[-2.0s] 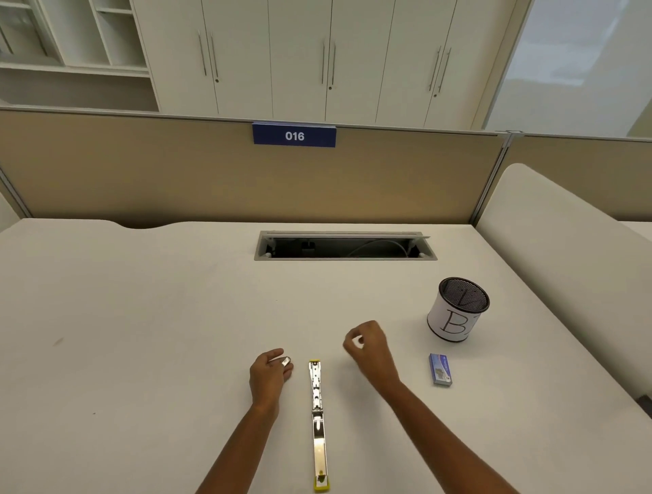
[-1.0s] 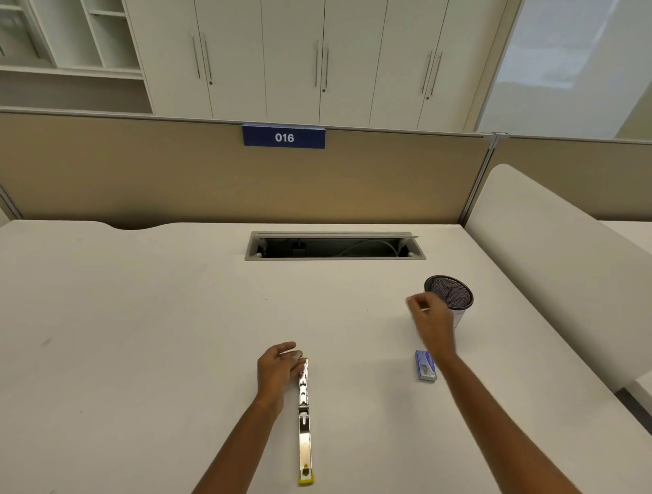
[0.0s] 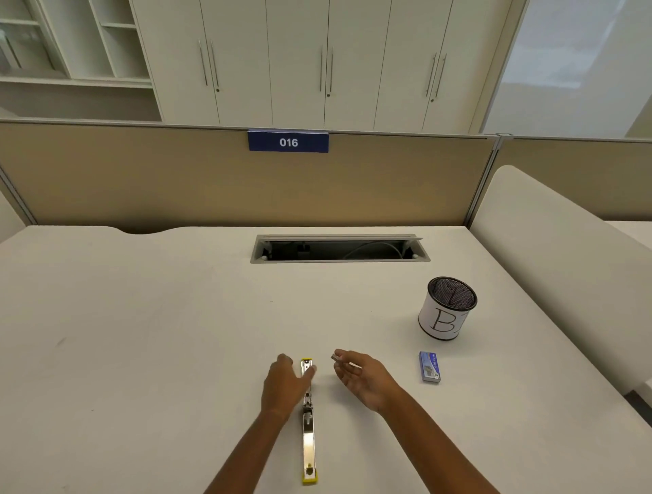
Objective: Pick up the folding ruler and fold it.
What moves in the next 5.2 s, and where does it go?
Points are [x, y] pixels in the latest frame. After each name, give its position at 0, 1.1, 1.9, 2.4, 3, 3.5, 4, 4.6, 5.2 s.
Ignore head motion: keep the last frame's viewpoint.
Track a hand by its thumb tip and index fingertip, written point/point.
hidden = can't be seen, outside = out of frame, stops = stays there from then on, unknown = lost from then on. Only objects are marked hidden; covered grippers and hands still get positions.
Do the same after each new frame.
yellow-tipped metal stapler (the folding ruler): [308, 416] [338, 408] [345, 411] [344, 404] [341, 402] [343, 403] [344, 401] [342, 394] [337, 388]
small strip of staples: [342, 361] [333, 372] hidden hidden hidden hidden hidden hidden [369, 376]
left hand: [312, 364]/[291, 363] [325, 361]/[332, 372] [328, 358]/[331, 381] [329, 353]/[345, 360] [328, 345]/[347, 356] [326, 342]/[345, 348] [328, 340]/[345, 352] [324, 339]/[337, 350] [320, 339]/[331, 347]
right hand: [337, 359]/[334, 356] [337, 374]/[324, 368] [331, 359]/[323, 353] [339, 348]/[333, 349] [337, 348]/[325, 329] [332, 352]/[330, 349] [330, 357]/[337, 358] [334, 366]/[344, 374] [374, 372]/[360, 359]

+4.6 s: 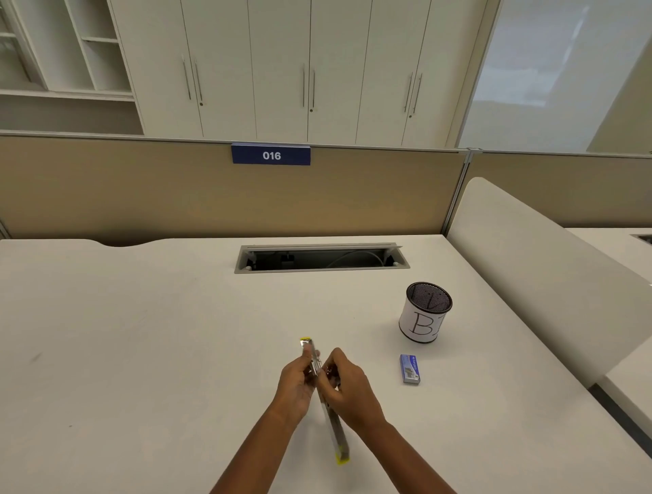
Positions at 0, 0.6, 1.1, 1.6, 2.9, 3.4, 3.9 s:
yellow-tipped metal stapler (the folding ruler): [325, 397] [320, 392] [332, 392] [332, 395] [326, 375] [325, 378] [335, 398]
right hand: [316, 370]/[327, 377] [356, 375]/[342, 363] [326, 353]/[317, 341] [329, 364]/[317, 354] [324, 367]/[320, 359] stops

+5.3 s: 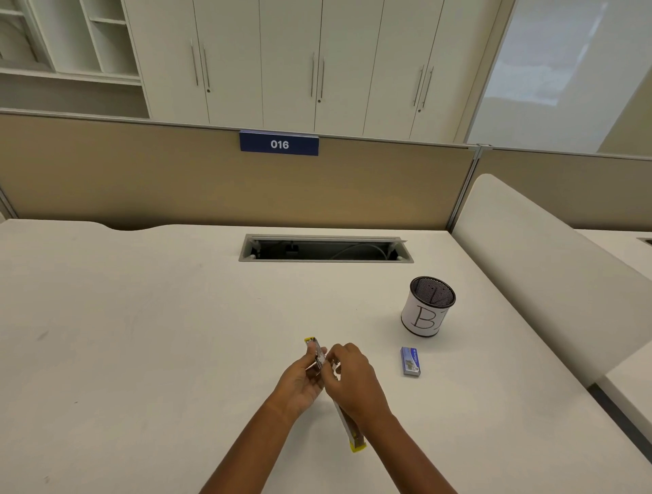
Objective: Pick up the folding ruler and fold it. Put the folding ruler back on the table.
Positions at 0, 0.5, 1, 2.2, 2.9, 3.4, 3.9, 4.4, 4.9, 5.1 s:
yellow-tipped metal stapler (the folding ruler): [332, 393] [333, 397] [333, 398] [341, 407] [335, 365] [329, 357] [330, 359] [337, 347] [339, 347] [334, 344]
left hand: [315, 343]/[330, 353] [319, 346]/[332, 357] [319, 345]/[330, 359] [329, 354]/[341, 367] [322, 346]/[333, 354] [300, 328]/[336, 339] [326, 344]/[329, 335] [326, 324]/[328, 321] [294, 365]/[278, 340] [295, 370]/[279, 346]
right hand: [325, 355]/[327, 355] [320, 362]/[322, 351] [319, 365]/[322, 339] [332, 373]/[328, 358] [323, 355]/[328, 324] [321, 354]/[315, 350] [332, 357]/[325, 358] [333, 330]/[323, 335] [331, 327]/[331, 338] [328, 326]/[322, 337]

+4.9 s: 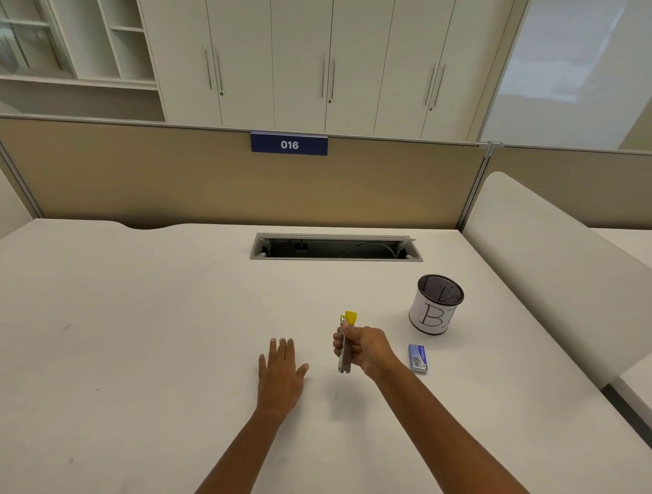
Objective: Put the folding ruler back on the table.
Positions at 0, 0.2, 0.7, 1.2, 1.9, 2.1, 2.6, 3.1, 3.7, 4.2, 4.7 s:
yellow-tipped metal stapler (the folding ruler): [345, 342] [340, 339] [337, 345] [338, 350] [341, 357] [341, 354] [354, 354] [359, 358] [350, 356] stops
left hand: [302, 359]/[286, 335] [302, 365]/[287, 341] [301, 370]/[287, 345] [304, 371]/[287, 345] [303, 371]/[288, 345] [303, 371]/[288, 345] [303, 371]/[287, 344] [303, 371]/[288, 344] [303, 371]/[287, 344] [301, 370]/[287, 342] [304, 366]/[294, 381]
right hand: [338, 323]/[338, 333] [335, 321]/[328, 332] [329, 324]/[325, 331] [329, 328]/[324, 339] [332, 329]/[328, 336] [334, 327]/[328, 332] [341, 331]/[338, 336] [344, 332]/[347, 341] [332, 335]/[350, 344] [341, 346]/[360, 344] [341, 347]/[363, 344]

